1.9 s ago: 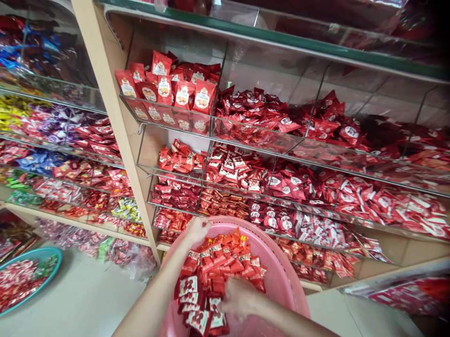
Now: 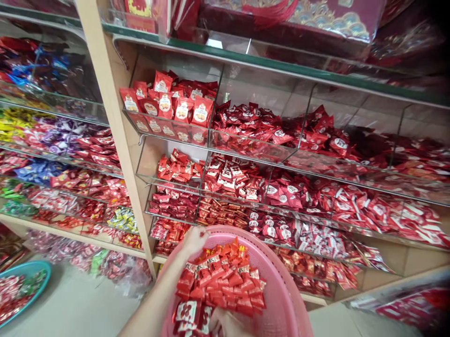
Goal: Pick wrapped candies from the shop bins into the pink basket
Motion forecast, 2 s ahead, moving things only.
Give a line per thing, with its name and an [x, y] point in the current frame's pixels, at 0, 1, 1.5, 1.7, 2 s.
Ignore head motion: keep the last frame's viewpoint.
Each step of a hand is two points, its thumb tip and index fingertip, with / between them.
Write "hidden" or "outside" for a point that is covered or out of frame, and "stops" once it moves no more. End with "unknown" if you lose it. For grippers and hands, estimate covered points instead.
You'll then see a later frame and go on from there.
pink plastic basket: [233, 300] [229, 284] [231, 292] [233, 300] [235, 308]
red and white wrapped candy: hidden hidden [247, 185] [239, 204] [225, 283]
right hand: outside/[210, 333] [239, 173]/[242, 177] [250, 173]/[252, 177] [252, 203]/[254, 205] [229, 268]/[232, 269]

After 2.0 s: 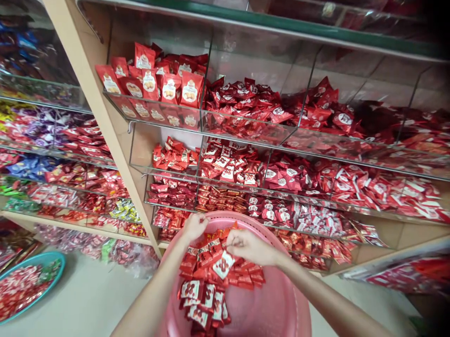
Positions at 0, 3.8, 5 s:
pink plastic basket: [236, 286] [223, 242] [225, 238]
right hand: [227, 251]/[231, 252] [223, 226]/[219, 226] [227, 167]/[235, 165]

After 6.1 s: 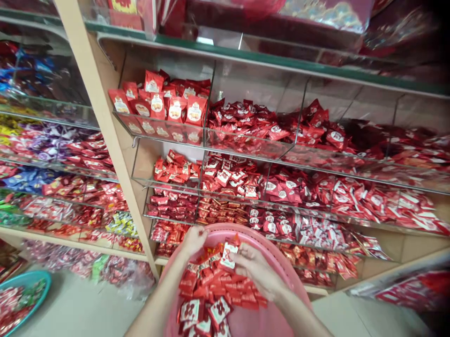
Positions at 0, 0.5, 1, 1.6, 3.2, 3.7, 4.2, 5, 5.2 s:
pink plastic basket: [233, 298] [238, 311] [236, 312] [234, 313] [233, 276] [233, 274] [227, 267] stops
red and white wrapped candy: [229, 256] [226, 316] [220, 313] [231, 311] hidden hidden hidden hidden hidden
right hand: [232, 252]/[234, 254] [225, 307]/[234, 306] [222, 307]/[228, 302] [232, 307]/[236, 303] unknown

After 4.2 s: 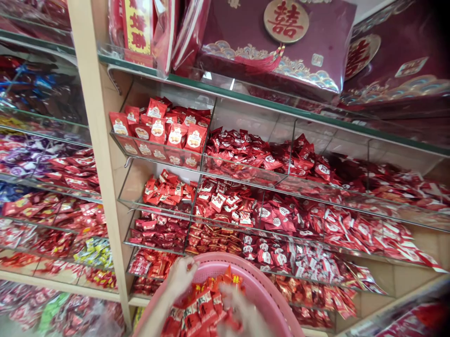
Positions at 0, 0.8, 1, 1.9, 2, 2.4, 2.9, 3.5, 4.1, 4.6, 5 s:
pink plastic basket: [219, 311] [218, 309] [219, 310] [216, 310] [217, 308] [216, 313] outside outside outside outside outside
red and white wrapped candy: hidden hidden [216, 200] [244, 259] [246, 260] [242, 264] [242, 269] [233, 273] outside outside outside
left hand: [197, 262]/[194, 272] [196, 262]/[194, 274] [195, 262]/[193, 274] [188, 256]/[187, 259] [191, 258]/[187, 263] [191, 260]/[187, 264] [197, 256]/[187, 264] [201, 255]/[189, 262] stops
right hand: [219, 313]/[216, 288] [214, 196]/[223, 192] [215, 196]/[224, 193] [247, 253]/[243, 252] [250, 254]/[249, 259] [248, 259]/[249, 266] [243, 263]/[243, 271] [234, 275]/[242, 284] [219, 328]/outside unknown

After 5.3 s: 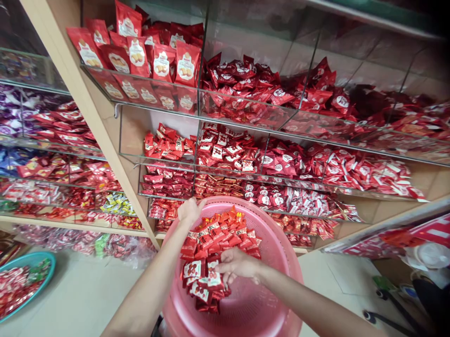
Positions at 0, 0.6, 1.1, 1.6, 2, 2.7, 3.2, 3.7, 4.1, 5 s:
pink plastic basket: [232, 273] [232, 273] [232, 273] [232, 273] [232, 274] [234, 273] [234, 274] [232, 270] [234, 264] [231, 254]
red and white wrapped candy: hidden hidden [221, 262] [226, 260] [233, 257] [219, 265] [217, 278] [208, 288] [204, 291] hidden
right hand: [213, 272]/[223, 269] [232, 266]/[232, 279] [224, 259]/[227, 264] [234, 264]/[240, 267] [243, 263]/[248, 262] [225, 275]/[228, 262] [218, 298]/[216, 276] [210, 306]/[206, 285] [205, 310]/[201, 277] unknown

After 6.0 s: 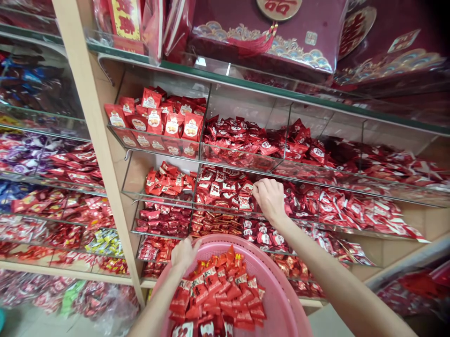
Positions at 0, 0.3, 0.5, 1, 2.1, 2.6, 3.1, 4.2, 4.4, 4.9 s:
pink plastic basket: [229, 304] [230, 306] [231, 307] [229, 309] [229, 332] outside stops
red and white wrapped candy: [248, 188] [247, 191] [242, 201] [236, 231] [224, 260] [218, 316] outside outside outside hidden
right hand: [257, 186]/[255, 187] [258, 191]/[257, 192] [255, 198]/[256, 202] [243, 228]/[244, 231] [226, 259]/[223, 250] [215, 323]/[216, 309] outside/[210, 333] outside outside/[230, 330] outside

